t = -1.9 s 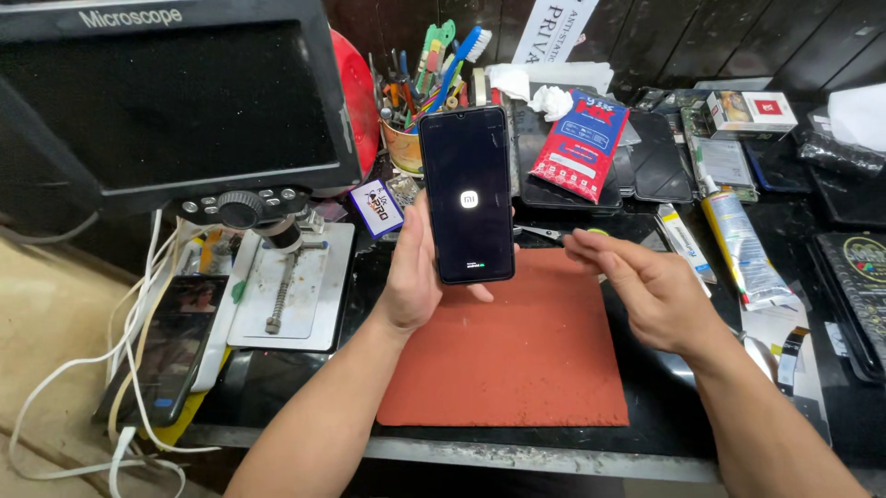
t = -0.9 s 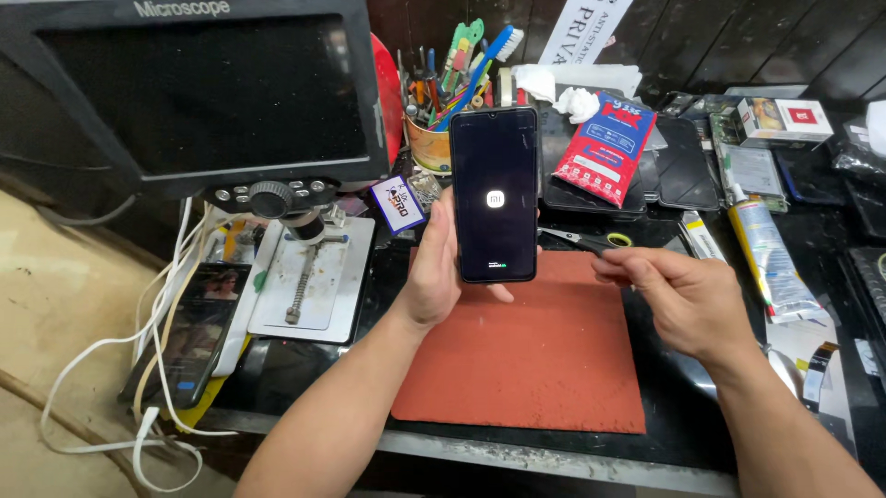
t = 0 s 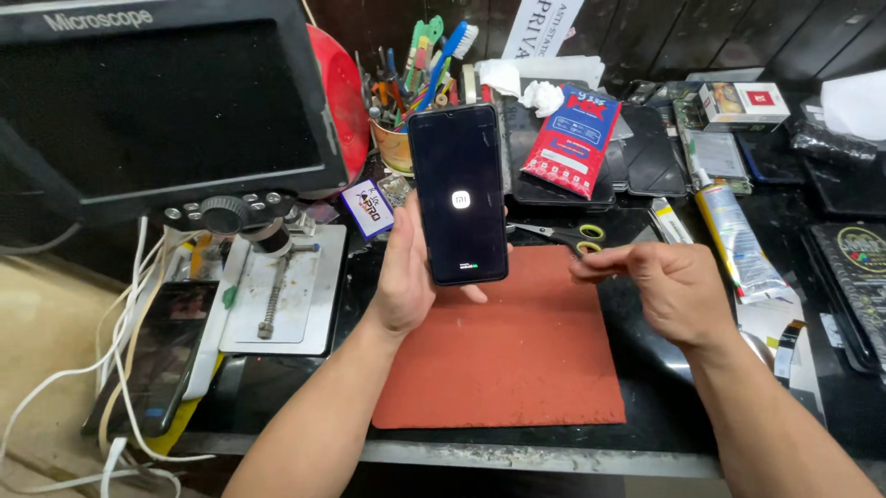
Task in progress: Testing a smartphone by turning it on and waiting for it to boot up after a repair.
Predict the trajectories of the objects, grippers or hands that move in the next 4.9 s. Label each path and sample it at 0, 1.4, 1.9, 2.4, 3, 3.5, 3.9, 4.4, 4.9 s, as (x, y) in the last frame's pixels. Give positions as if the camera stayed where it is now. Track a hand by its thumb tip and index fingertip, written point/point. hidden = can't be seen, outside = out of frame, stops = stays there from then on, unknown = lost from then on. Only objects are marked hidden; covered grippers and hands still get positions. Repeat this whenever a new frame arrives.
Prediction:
right hand: (632, 246)/(589, 260) (589, 267)/(562, 259) (583, 268)/(556, 258) (584, 267)/(557, 237) (589, 266)/(565, 223) (607, 244)/(583, 266) (593, 257)/(594, 195) (637, 230)/(582, 236) (596, 254)/(581, 265)

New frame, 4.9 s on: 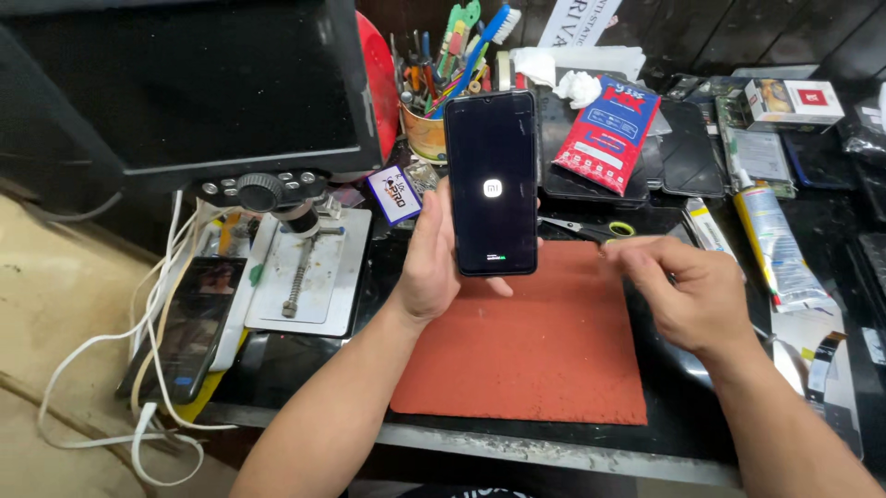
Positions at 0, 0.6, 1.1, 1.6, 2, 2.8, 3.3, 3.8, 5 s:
left hand: (436, 193)/(496, 168) (438, 187)/(481, 160) (444, 186)/(488, 160) (444, 192)/(481, 160) (443, 200)/(475, 163) (429, 189)/(467, 152) (445, 193)/(489, 158) (438, 188)/(475, 158) (434, 190)/(470, 159)
right hand: (629, 251)/(611, 261) (583, 276)/(576, 268) (561, 299)/(563, 304) (587, 335)/(583, 303) (556, 262)/(527, 263) (553, 246)/(544, 245) (552, 247)/(538, 251) (551, 249)/(536, 251) (544, 250)/(531, 257)

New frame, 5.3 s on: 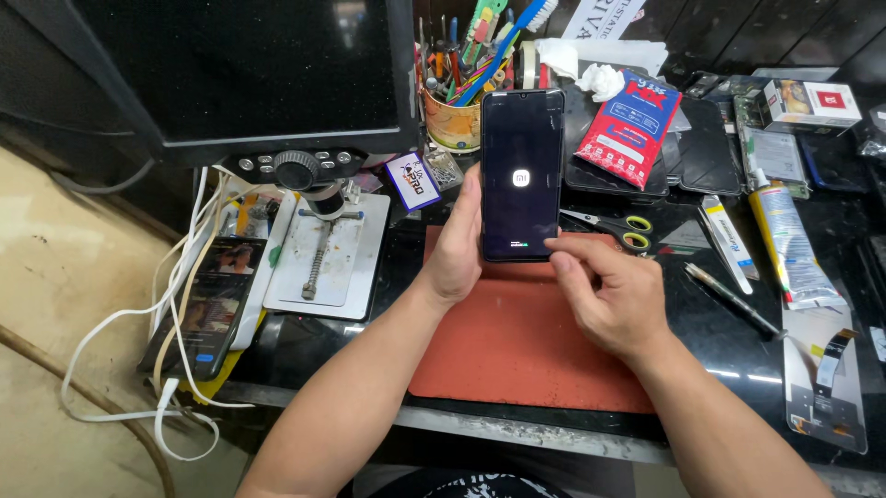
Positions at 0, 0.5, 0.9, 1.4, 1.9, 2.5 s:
black smartphone with Mi boot logo: (522, 176) (552, 203) (561, 201) (549, 192) (561, 204) (544, 187)
left hand: (468, 176)/(509, 149) (504, 195)/(549, 174) (512, 196)/(555, 180) (498, 189)/(543, 168) (510, 200)/(556, 183) (494, 190)/(536, 163)
right hand: (563, 256)/(549, 244) (551, 267)/(542, 225) (549, 252)/(549, 207) (549, 258)/(537, 231) (590, 225)/(590, 190) (555, 262)/(550, 234)

